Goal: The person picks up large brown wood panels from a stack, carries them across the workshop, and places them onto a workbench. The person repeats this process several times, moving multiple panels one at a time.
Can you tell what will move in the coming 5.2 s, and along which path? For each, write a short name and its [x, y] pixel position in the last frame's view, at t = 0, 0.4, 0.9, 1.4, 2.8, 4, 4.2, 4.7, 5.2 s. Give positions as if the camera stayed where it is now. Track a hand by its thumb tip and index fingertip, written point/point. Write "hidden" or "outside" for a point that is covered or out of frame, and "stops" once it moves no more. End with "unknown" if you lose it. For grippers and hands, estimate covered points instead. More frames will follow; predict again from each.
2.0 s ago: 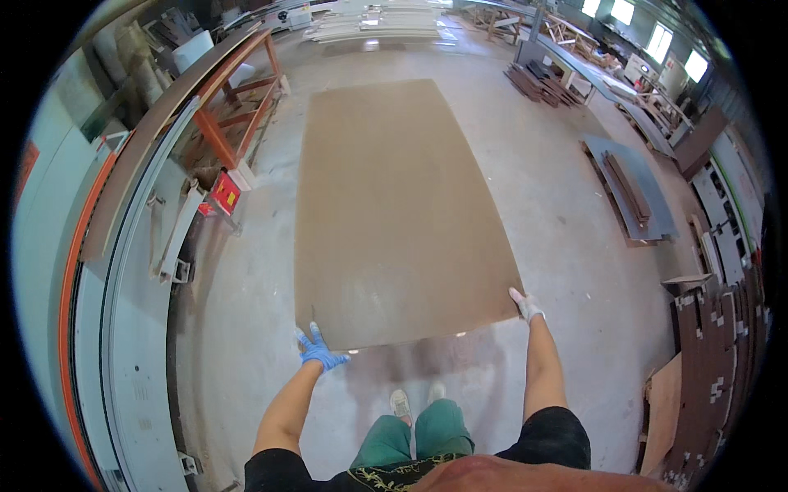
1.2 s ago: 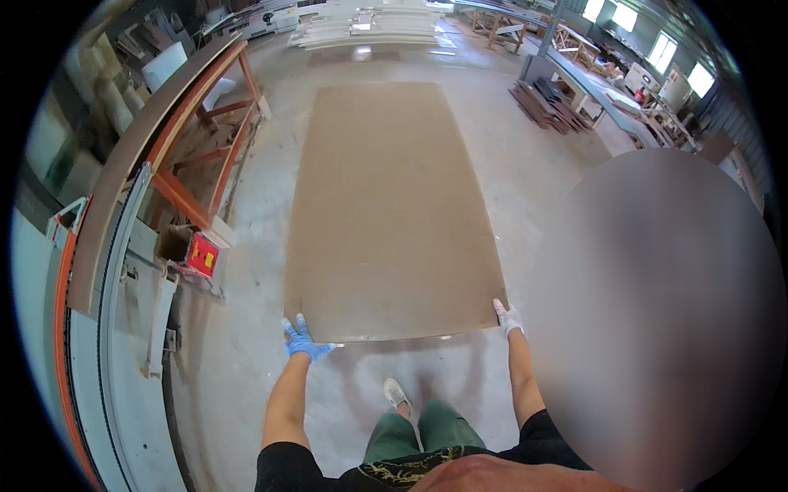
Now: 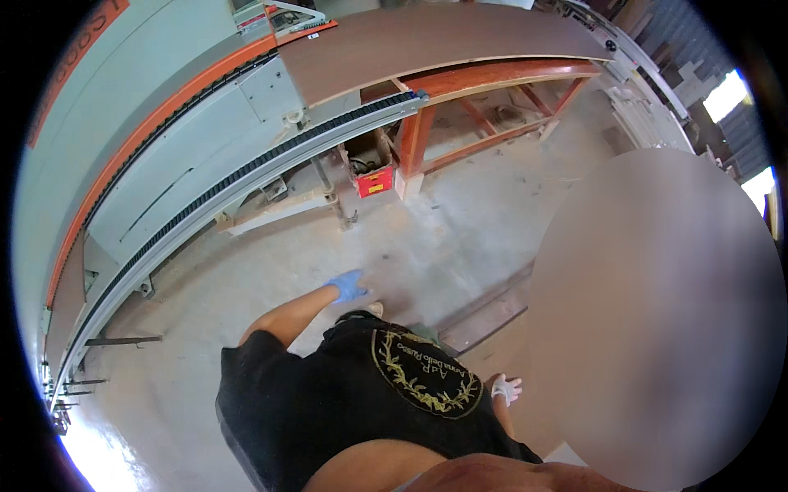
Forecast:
wheeled metal cart with tan top: [523, 357] [630, 139] stops
large brown wood panel: [443, 43] [443, 43] [443, 43] [443, 43] [574, 40] [565, 36] [570, 41] [588, 41] [577, 35]
left hand: [369, 293]/[365, 275] [486, 208]/[479, 191] [513, 122]/[509, 119] [578, 93]/[574, 93] [586, 60]/[580, 64] [596, 68]/[594, 73] [600, 70]/[597, 76] [612, 71]/[608, 77] [594, 48]/[593, 51]
right hand: [502, 375]/[520, 379] [522, 353]/[530, 359] [573, 214]/[577, 220] [594, 222]/[593, 229] [639, 130]/[638, 133] [594, 69]/[593, 73] [581, 43]/[575, 44] [576, 32]/[570, 31] [590, 37]/[585, 39]

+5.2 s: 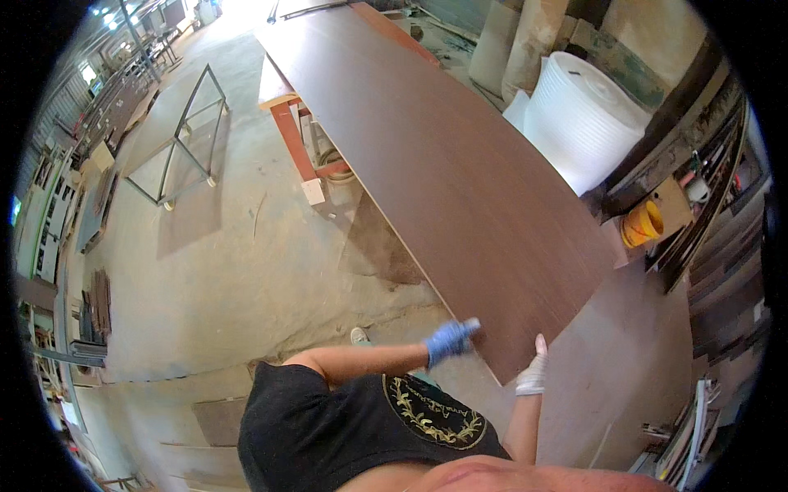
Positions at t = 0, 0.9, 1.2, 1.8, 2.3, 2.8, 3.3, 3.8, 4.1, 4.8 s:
large brown wood panel: [425, 160] [416, 124] [425, 125] [396, 130] [337, 125] [276, 126] [200, 134] [163, 146] [159, 138] [169, 122]
left hand: [473, 322]/[473, 334] [379, 153]/[390, 157] [380, 157]/[386, 166] [357, 197]/[365, 207] [282, 167]/[295, 173] [226, 163]/[236, 168] [204, 203]/[212, 207] [161, 220]/[163, 228] [153, 205]/[156, 214] [158, 192]/[167, 201]
right hand: [542, 333]/[534, 326] [572, 320]/[568, 323] [584, 305]/[588, 314] [606, 333]/[618, 341] [569, 282]/[582, 292] [451, 210]/[456, 224] [267, 191]/[266, 211] [179, 208]/[178, 225] [165, 197]/[164, 209] [205, 223]/[209, 229]

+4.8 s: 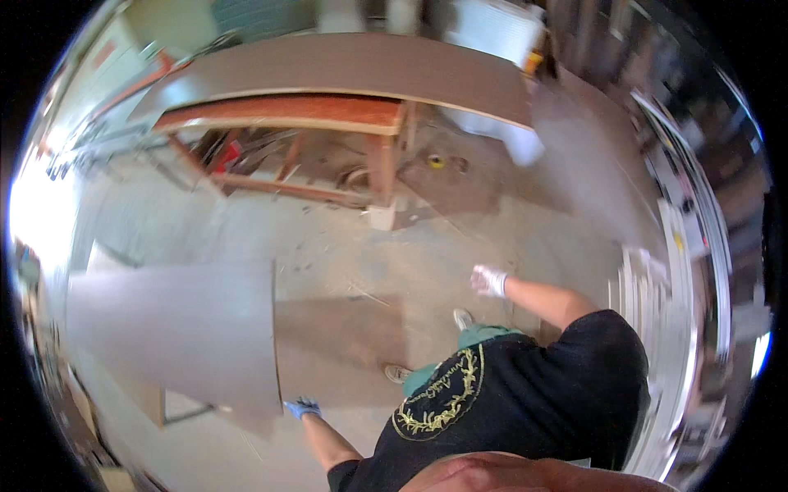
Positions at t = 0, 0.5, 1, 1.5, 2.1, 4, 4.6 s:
large brown wood panel: [172, 332] [165, 310] stops
large brown wood panel: [345, 64] [345, 64] [427, 81] [431, 85] [516, 81] [364, 181] [237, 230]
left hand: [282, 399]/[295, 394] [375, 244]/[376, 246] [397, 113]/[405, 117] [395, 125]/[403, 136] [492, 126]/[489, 136] [423, 215]/[405, 244] [271, 277]/[264, 302]
right hand: [469, 268]/[467, 273] [562, 166]/[559, 170] [553, 139]/[547, 143] [570, 147]/[556, 156] [625, 141]/[623, 149] [522, 133]/[513, 153] [404, 200]/[409, 239]

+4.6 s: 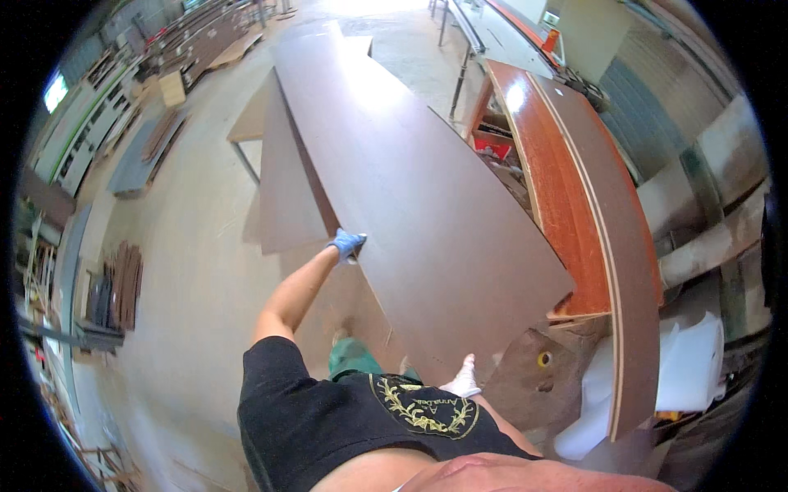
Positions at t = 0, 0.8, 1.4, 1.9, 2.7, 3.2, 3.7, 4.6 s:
large brown wood panel: [400, 191] [330, 132] [334, 118] stops
pair of narrow brown wood panels: [616, 209] [616, 209] [616, 209] [602, 283] [569, 287] [557, 291] [556, 287] [561, 292]
left hand: [368, 236]/[347, 234] [308, 242]/[298, 218] [477, 338]/[479, 326] [606, 362]/[597, 366] [600, 371]/[596, 373] [573, 372]/[565, 371] [573, 370]/[560, 371] [574, 367]/[562, 362]
right hand: [472, 352]/[435, 365] [427, 355]/[421, 353] [472, 466]/[470, 458] [498, 485]/[495, 476] [596, 456]/[593, 452] [627, 424]/[632, 416] [624, 423]/[623, 416] [619, 424]/[622, 419]

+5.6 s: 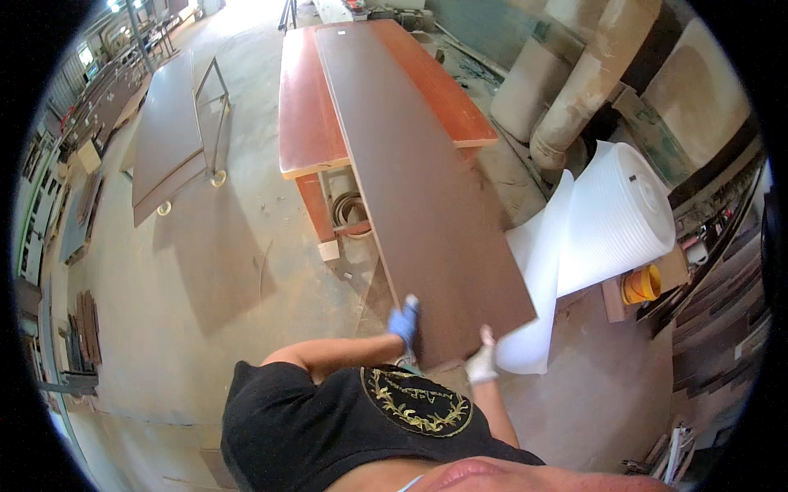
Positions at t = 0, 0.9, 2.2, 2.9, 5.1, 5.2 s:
wheeled metal cart with tan top: [191, 117] [191, 117] [191, 117] [191, 117] [164, 114] [163, 114]
large brown wood panel: [158, 197] [158, 197] [158, 197] [158, 197] [179, 218] [177, 218]
large brown wood panel: [166, 123] [166, 123] [166, 123] [166, 123] [190, 115] [188, 115]
pair of narrow brown wood panels: [406, 172] [410, 191] [192, 164] [164, 154] [166, 132] [164, 132]
left hand: [411, 298]/[409, 307] [411, 237]/[414, 242] [210, 233]/[217, 245] [158, 207]/[153, 205] [153, 225]/[138, 231] [152, 224]/[138, 230]
right hand: [487, 326]/[479, 318] [599, 316]/[604, 322] [256, 212]/[254, 228] [153, 197]/[151, 204] [222, 189]/[227, 200] [219, 188]/[226, 198]

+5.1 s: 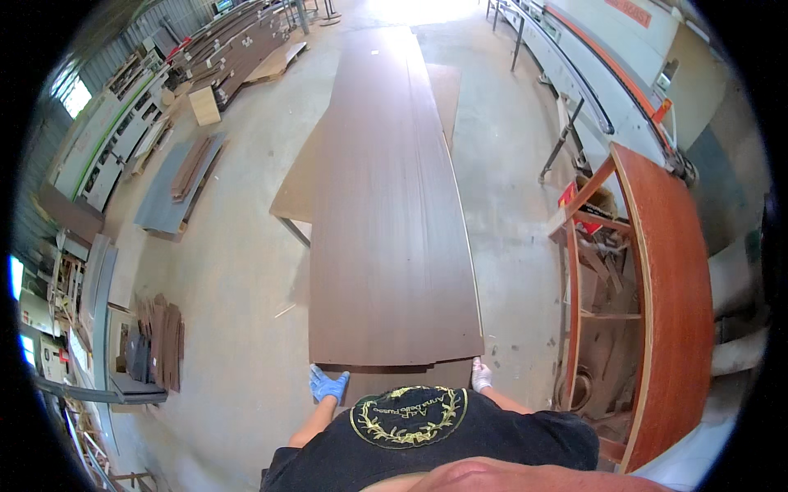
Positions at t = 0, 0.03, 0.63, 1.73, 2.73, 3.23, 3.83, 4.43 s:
wheeled metal cart with tan top: [363, 154] [360, 152] [364, 111] [423, 45] [462, 20] [469, 12] [469, 3] outside
large brown wood panel: [394, 373] [390, 371] [365, 298] [433, 124] [495, 72] [502, 53] [495, 31] [490, 19]
large brown wood panel: [443, 209] [437, 206] [423, 163] [467, 61] [494, 30] [501, 21] [496, 9] [492, 2]
pair of narrow brown wood panels: [369, 197] [365, 195] [368, 147] [428, 68] [467, 38] [472, 28] [472, 15] [470, 7]
left hand: [346, 373]/[309, 364] [344, 371]/[307, 360] [331, 305]/[298, 283] [399, 141]/[374, 134] [458, 78]/[444, 83] [467, 60]/[460, 65] [467, 38]/[463, 43] [464, 26]/[460, 30]
right hand: [474, 357]/[472, 366] [472, 355]/[471, 363] [449, 299]/[456, 308] [490, 143]/[499, 155] [526, 93]/[534, 102] [525, 68]/[529, 76] [515, 44]/[519, 50] [507, 29]/[511, 33]

